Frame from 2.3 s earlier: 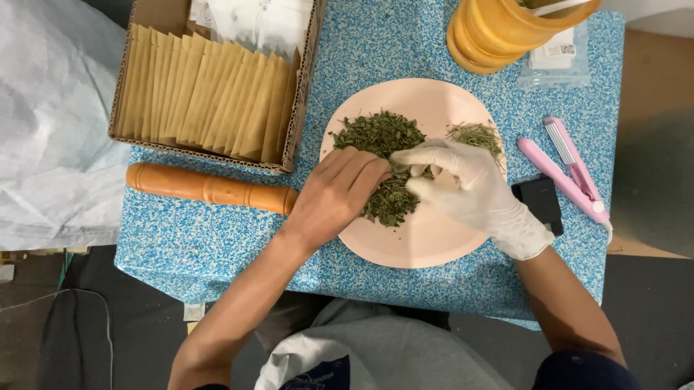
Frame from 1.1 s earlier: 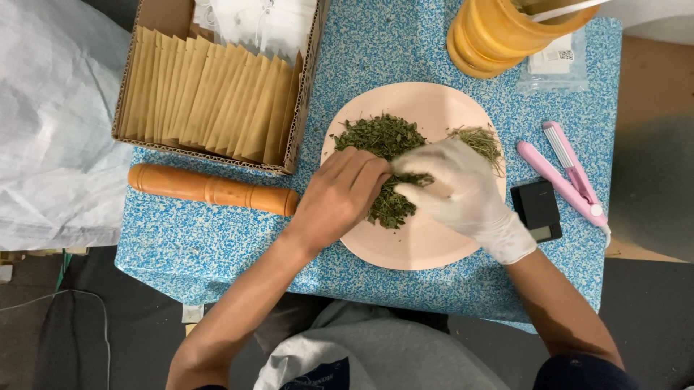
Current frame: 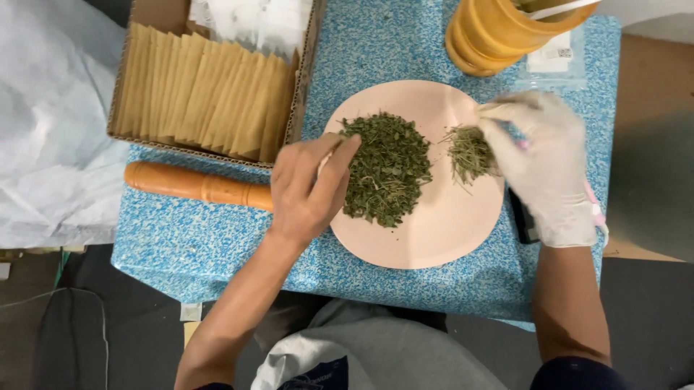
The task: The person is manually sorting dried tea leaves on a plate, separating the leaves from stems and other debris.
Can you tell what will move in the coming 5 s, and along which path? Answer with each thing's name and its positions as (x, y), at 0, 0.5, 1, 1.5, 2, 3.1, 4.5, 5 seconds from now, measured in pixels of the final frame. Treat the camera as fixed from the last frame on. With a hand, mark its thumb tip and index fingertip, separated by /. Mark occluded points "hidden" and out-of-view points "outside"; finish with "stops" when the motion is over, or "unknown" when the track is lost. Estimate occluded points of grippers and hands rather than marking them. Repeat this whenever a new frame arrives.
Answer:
left hand: (338, 146)/(355, 138) (337, 159)/(358, 150) (380, 169)/(379, 173) (379, 168)/(377, 170) (381, 180)/(383, 182) (367, 157)/(358, 167) (392, 189)/(391, 186) (366, 166)/(370, 179)
right hand: (482, 117)/(479, 114) (392, 186)/(403, 173) (400, 178)/(408, 174) (397, 183)/(403, 177) (400, 183)/(404, 179) (444, 152)/(439, 153) (408, 189)/(411, 185) (490, 142)/(490, 124)

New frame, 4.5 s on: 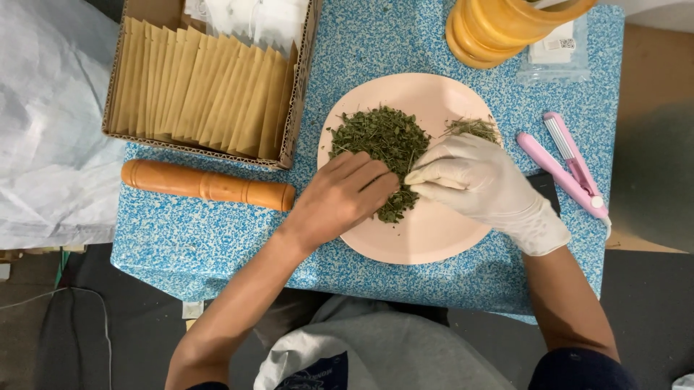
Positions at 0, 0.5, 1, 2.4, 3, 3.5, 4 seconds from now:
left hand: (395, 185)/(394, 182) (369, 161)/(373, 174) (372, 159)/(377, 155) (385, 164)/(382, 169) (382, 164)/(386, 165) (395, 180)/(398, 174) (387, 168)/(388, 170)
right hand: (411, 184)/(414, 181) (494, 136)/(494, 118) (412, 163)/(421, 159) (504, 105)/(505, 103) (415, 166)/(422, 159) (405, 179)/(411, 174) (397, 180)/(402, 168)

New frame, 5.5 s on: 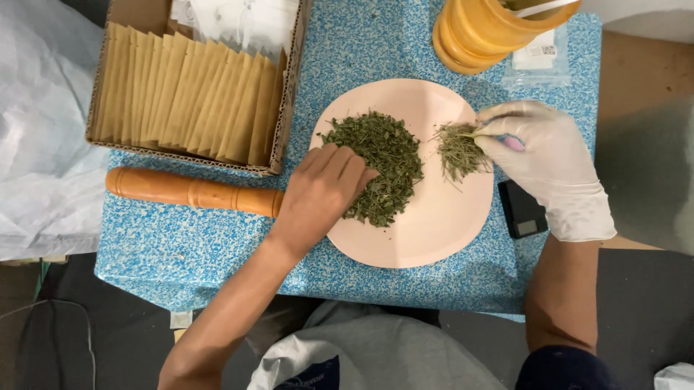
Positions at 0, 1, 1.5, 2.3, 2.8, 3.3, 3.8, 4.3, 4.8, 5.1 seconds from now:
thin curved pale tea stem: hidden hidden hidden (395, 181) (399, 171) (397, 172) (386, 176) (387, 171) (447, 145) (482, 131)
left hand: (377, 169)/(353, 183) (351, 161)/(376, 141) (349, 159)/(374, 147) (381, 182)/(376, 182) (359, 168)/(373, 160) (363, 171)/(379, 162) (377, 178)/(383, 174) (377, 180)/(382, 174) (369, 172)/(373, 170) (364, 167)/(372, 177)
right hand: (478, 137)/(476, 136) (445, 138)/(441, 138) (385, 195)/(396, 181) (403, 177)/(406, 174) (414, 169)/(419, 165) (412, 164)/(417, 164) (394, 174)/(394, 172) (406, 183)/(405, 175) (444, 153)/(457, 151) (485, 140)/(488, 139)

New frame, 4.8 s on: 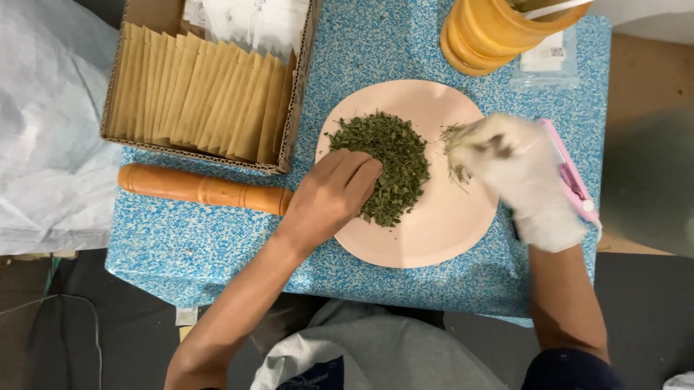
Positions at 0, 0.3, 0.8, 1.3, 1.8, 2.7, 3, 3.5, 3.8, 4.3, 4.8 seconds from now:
thin curved pale tea stem: (453, 145) (488, 130) (493, 131) (489, 134) hidden hidden hidden hidden hidden hidden hidden
thin pale green tea stem: hidden hidden hidden hidden (411, 162) (406, 182) (404, 181) (403, 173) (402, 168) (399, 167) hidden
left hand: (374, 170)/(379, 168) (370, 165)/(378, 175) (362, 165)/(375, 177) (364, 162)/(378, 169) (382, 171)/(389, 165) (398, 185)/(407, 179) (391, 176)/(402, 173) (386, 171)/(394, 169) (385, 170)/(391, 169) (385, 170)/(394, 166) (483, 128)/(480, 132)
right hand: (450, 152)/(463, 150) (491, 140)/(494, 138) (500, 136)/(498, 132) (493, 143)/(494, 134) (422, 164)/(427, 154) (408, 180)/(411, 178) (407, 179)/(411, 176) (414, 173)/(419, 169) (420, 165)/(424, 162) (457, 136)/(457, 127) (609, 118)/(600, 99)

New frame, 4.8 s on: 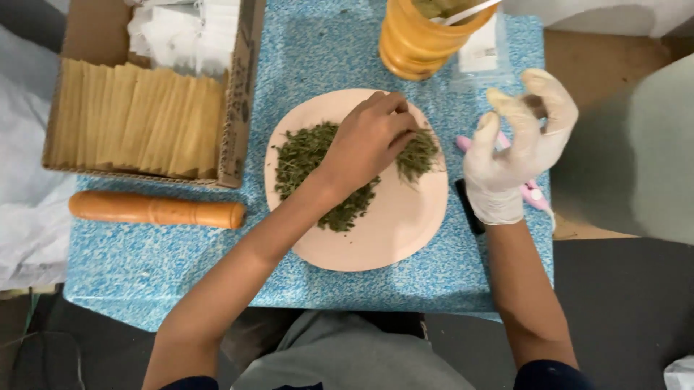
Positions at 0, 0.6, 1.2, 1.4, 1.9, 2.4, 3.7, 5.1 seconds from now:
left hand: (412, 130)/(410, 134) (408, 122)/(427, 107) (311, 186)/(317, 182) (310, 188)/(316, 183) (320, 193)/(327, 199) (321, 197)/(327, 197) (321, 209)/(329, 210) (326, 211)/(330, 208)
right hand: (504, 110)/(492, 93) (495, 120)/(487, 99) (359, 182)/(357, 171) (358, 189)/(360, 180) (352, 193)/(357, 185) (343, 204)/(343, 199) (347, 194)/(345, 185) (344, 209)/(339, 196)

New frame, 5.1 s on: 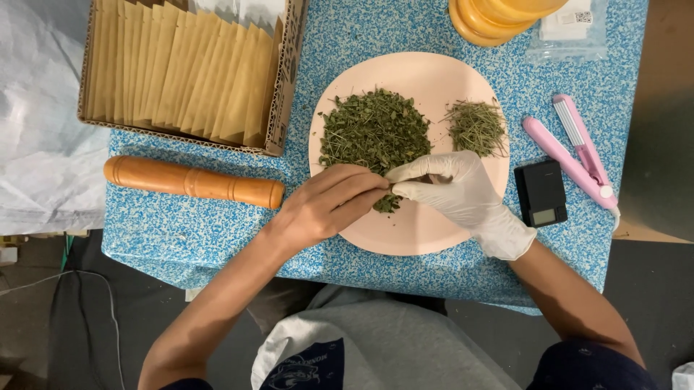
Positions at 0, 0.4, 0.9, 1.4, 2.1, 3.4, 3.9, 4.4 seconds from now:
small dried tea sprig: (390, 185) (390, 184) (387, 183) (388, 190) (372, 176) hidden hidden hidden
left hand: (379, 195)/(385, 192) (376, 192)/(379, 188) (377, 192)/(380, 189) (380, 192)/(384, 192) (362, 188)/(365, 189) (484, 122)/(504, 119) (469, 70)/(495, 76) (340, 176)/(354, 161)
right hand: (393, 191)/(390, 177) (405, 178)/(399, 167) (405, 179)/(397, 177) (387, 191)/(395, 185) (419, 155)/(417, 152) (643, 99)/(624, 78) (601, 95)/(598, 82) (396, 175)/(394, 165)

